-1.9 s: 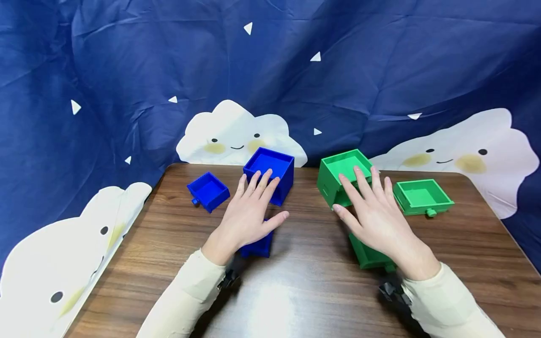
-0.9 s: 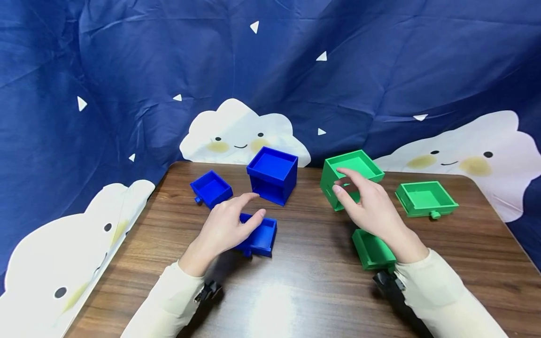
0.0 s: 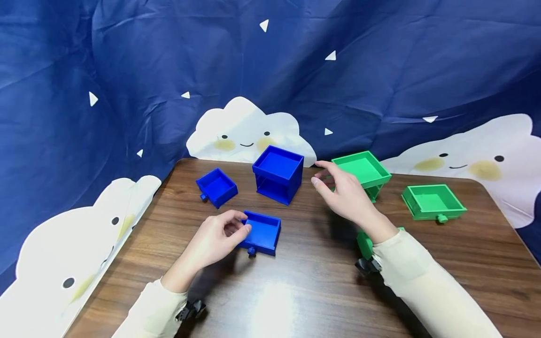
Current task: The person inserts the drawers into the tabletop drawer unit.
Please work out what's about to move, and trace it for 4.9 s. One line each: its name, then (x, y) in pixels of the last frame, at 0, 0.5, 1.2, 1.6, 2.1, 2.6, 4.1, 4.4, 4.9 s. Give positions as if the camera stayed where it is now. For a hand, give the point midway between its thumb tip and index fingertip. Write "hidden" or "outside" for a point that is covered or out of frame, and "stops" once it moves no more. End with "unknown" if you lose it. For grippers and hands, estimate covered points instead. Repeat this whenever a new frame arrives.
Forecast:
blue drawer with knob: (260, 233) (260, 233) (260, 233) (260, 233) (258, 231) (257, 231) (257, 226) (256, 223) (258, 212)
left hand: (256, 225) (251, 238) (254, 252) (257, 255) (261, 256) (259, 254) (256, 241) (255, 237) (258, 226)
right hand: (320, 171) (314, 169) (305, 169) (301, 167) stops

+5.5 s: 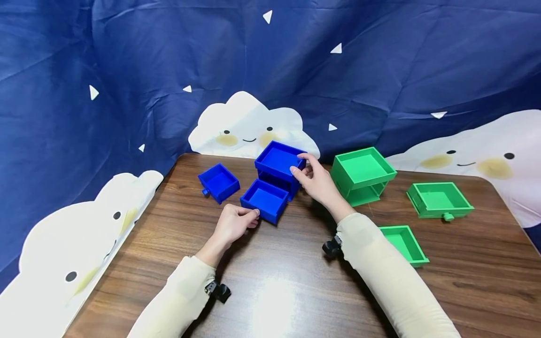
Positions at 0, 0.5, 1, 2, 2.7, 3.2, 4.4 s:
blue drawer with knob: (265, 201) (266, 199) (267, 198) (270, 194) (273, 193) stops
left hand: (266, 214) (267, 212) (269, 211) (269, 208) (272, 202) (273, 200) (278, 196)

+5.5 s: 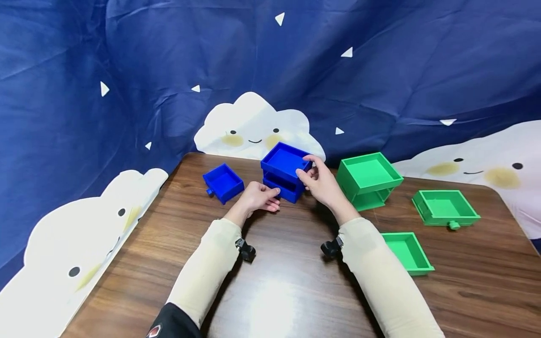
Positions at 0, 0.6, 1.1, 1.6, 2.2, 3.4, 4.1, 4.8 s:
blue drawer with knob: (281, 190) (300, 189) stops
blue drawer with knob: (223, 183) (223, 183) (223, 183) (223, 183) (226, 184) (224, 185) (228, 190) (246, 191)
left hand: (286, 195) (262, 193) (228, 188) (213, 192) (219, 191) (221, 196) (224, 202) (240, 203)

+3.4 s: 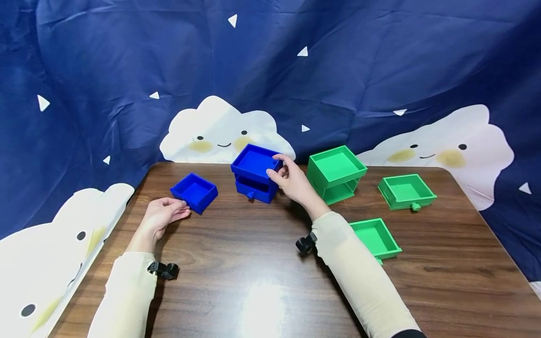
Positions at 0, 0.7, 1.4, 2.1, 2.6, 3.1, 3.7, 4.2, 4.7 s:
blue drawer with knob: (194, 192) (198, 197) (216, 196) (230, 194) (238, 193) (242, 193) stops
left hand: (193, 204) (195, 210) (212, 210) (228, 208) (235, 206) (241, 207) (244, 207) (244, 206) (245, 201)

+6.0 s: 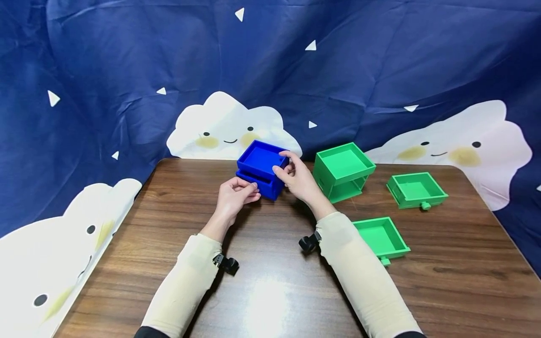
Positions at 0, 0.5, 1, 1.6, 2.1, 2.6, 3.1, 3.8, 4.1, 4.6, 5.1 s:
left hand: (260, 186) (263, 182) (263, 182) (264, 181) (263, 185) (266, 193) (286, 197) (309, 184) (315, 181) (323, 173) (331, 164)
right hand: (282, 161) (283, 161) (283, 162) (282, 162) (284, 161) (293, 163) (307, 169) (328, 173) (337, 177) (352, 184) (368, 195)

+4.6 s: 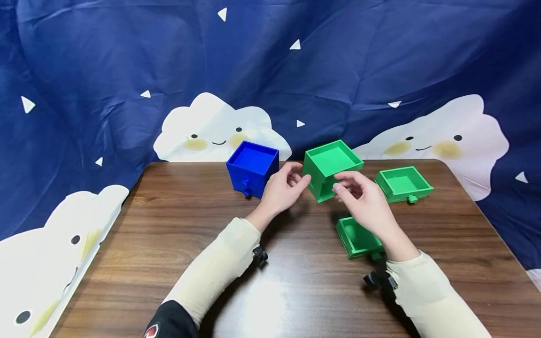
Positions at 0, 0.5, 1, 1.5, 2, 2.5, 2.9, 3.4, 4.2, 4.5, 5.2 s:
green drawer with knob: (360, 237) (360, 237) (360, 237) (360, 237) (360, 237) (360, 237) (360, 237) (369, 234) (372, 231) (374, 227) (363, 215)
left hand: (312, 171) (319, 162) (325, 160) stops
right hand: (340, 182) (357, 192) (370, 202) (386, 214) (400, 233) (396, 251) (389, 257) (378, 259) (383, 249) (385, 244) (377, 233)

